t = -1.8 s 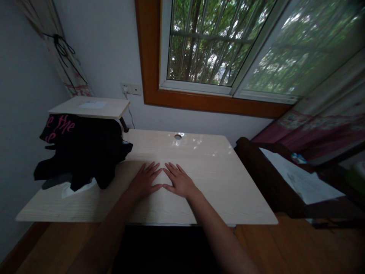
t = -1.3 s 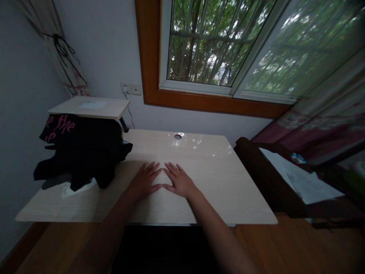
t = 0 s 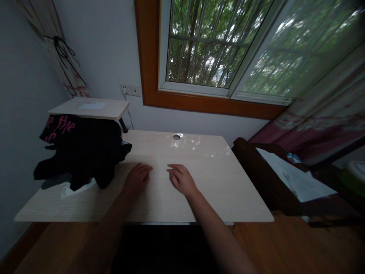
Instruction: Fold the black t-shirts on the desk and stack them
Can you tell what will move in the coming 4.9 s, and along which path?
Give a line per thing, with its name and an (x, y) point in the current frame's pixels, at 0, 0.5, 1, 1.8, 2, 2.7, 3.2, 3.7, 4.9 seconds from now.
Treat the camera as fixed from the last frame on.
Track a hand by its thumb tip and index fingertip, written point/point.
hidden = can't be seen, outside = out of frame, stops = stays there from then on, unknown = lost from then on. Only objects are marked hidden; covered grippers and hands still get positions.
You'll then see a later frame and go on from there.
black t-shirt with pink lettering: (84, 135) (84, 135) (87, 138) (131, 160) (136, 161) (170, 167) (181, 167) (179, 174) (174, 184)
left hand: (149, 175)/(155, 170) (101, 153)/(98, 140) (93, 152)/(94, 143) (154, 174)/(160, 165) (161, 177)/(167, 168) (165, 173)/(171, 164) (146, 174)/(145, 160) (111, 184)/(121, 178) (138, 172)/(142, 162)
right hand: (173, 175)/(167, 171) (173, 175)/(167, 171) (174, 175)/(167, 170) (166, 183)/(166, 167) (165, 186)/(167, 168) (204, 166)/(205, 163) (222, 157)/(222, 153) (247, 162)/(247, 161) (199, 172)/(200, 175)

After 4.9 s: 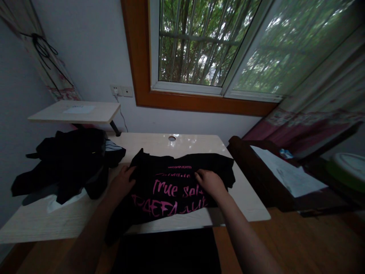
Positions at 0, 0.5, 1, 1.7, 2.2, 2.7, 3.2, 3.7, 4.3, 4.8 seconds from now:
black t-shirt with pink lettering: (171, 188) (164, 192) stops
left hand: (132, 179)/(137, 167) (108, 179)/(110, 173) (140, 162)/(146, 161) (142, 158)/(142, 158) (139, 157)/(138, 156) (140, 158)/(141, 156) (141, 160)/(141, 156) (139, 159)/(139, 157) (148, 165)/(144, 164) (134, 159)/(135, 156)
right hand: (196, 174)/(197, 177) (188, 157)/(188, 150) (193, 161)/(192, 158) (198, 162)/(197, 159) (193, 165)/(192, 161) (191, 165)/(189, 161) (189, 166)/(187, 161) (204, 165)/(201, 160) (211, 180)/(212, 167) (209, 157)/(210, 151)

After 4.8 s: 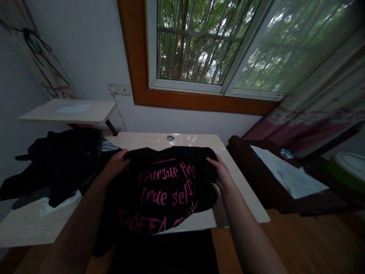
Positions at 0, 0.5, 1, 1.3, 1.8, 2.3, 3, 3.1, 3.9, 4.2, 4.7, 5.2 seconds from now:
black t-shirt with pink lettering: (161, 191) (152, 174) (152, 174) (153, 173) (156, 175) (160, 183) (160, 186) (160, 186) (162, 197) (162, 196) (162, 209) (162, 214)
left hand: (130, 160)/(132, 156) (143, 160)/(148, 156) (137, 213)/(141, 199) (129, 193)/(133, 191) (136, 193)/(138, 191) (135, 197)/(138, 195) (115, 190)/(119, 181) (113, 191)/(118, 181) (113, 198)/(118, 192) (125, 185)/(130, 176) (108, 208)/(120, 198) (138, 178)/(141, 172)
right hand: (207, 158)/(209, 152) (194, 154)/(194, 147) (180, 208)/(178, 197) (201, 177)/(199, 177) (223, 171)/(221, 171) (228, 190)/(218, 185) (206, 176)/(204, 168) (205, 176)/(202, 168) (214, 187)/(209, 183) (203, 177)/(198, 169) (214, 205)/(206, 203) (196, 172)/(191, 170)

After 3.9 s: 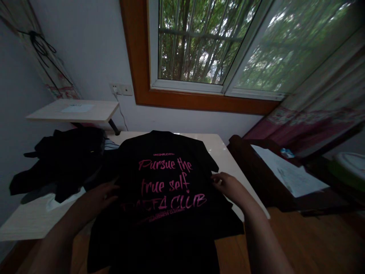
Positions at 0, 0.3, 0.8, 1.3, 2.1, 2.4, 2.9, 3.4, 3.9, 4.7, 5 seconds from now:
black t-shirt with pink lettering: (164, 194) (163, 194) (163, 206) (164, 211) (164, 216) (163, 217) (162, 215) (162, 213) (162, 211) stops
left hand: (117, 195)/(121, 189) (127, 183)/(132, 173) (111, 205)/(123, 195) (140, 175)/(143, 170) (134, 177)/(138, 173) (130, 168)/(133, 162) (128, 157)/(128, 156) (128, 156)/(129, 156) (135, 156)/(137, 154) (147, 163)/(148, 156) (144, 166)/(145, 159)
right hand: (215, 185)/(210, 181) (203, 176)/(198, 167) (215, 202)/(207, 200) (197, 170)/(192, 169) (201, 180)/(200, 182) (198, 172)/(197, 169) (193, 171)/(192, 166) (194, 157)/(193, 156) (183, 158)/(181, 157) (193, 162)/(192, 157) (204, 168)/(204, 161)

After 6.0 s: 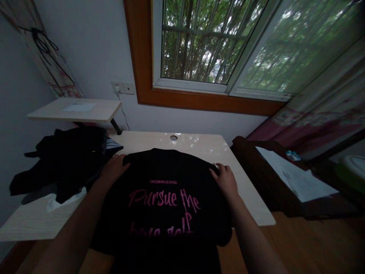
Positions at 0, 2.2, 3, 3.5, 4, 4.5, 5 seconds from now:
black t-shirt with pink lettering: (163, 212) (165, 196) stops
left hand: (129, 163)/(126, 157) (136, 160)/(138, 153) (136, 159)/(138, 153) (137, 160)/(138, 154) (137, 159)/(137, 153) (137, 160)/(139, 154) (173, 161)/(175, 154)

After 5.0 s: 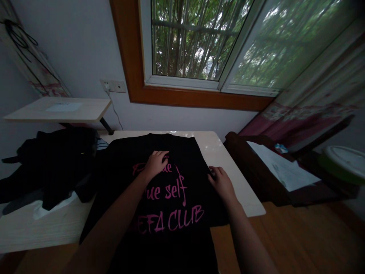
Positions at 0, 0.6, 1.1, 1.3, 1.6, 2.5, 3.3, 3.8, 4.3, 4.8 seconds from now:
black t-shirt with pink lettering: (159, 195) (158, 194) (158, 194) (158, 195) (160, 196) (160, 195) (160, 195) (161, 194) (161, 194) (175, 192)
left hand: (167, 159)/(169, 152) (175, 157)/(178, 150) (175, 165)/(178, 158) (173, 165)/(176, 156) (164, 162)/(166, 153) unknown
right hand: (210, 175)/(208, 167) (214, 173)/(212, 168) (203, 164)/(200, 159) (186, 157)/(186, 150) (183, 149)/(186, 143) (183, 149)/(186, 142) (192, 157)/(195, 150) (202, 157)/(202, 153) (207, 163)/(210, 163) (218, 160)/(221, 159)

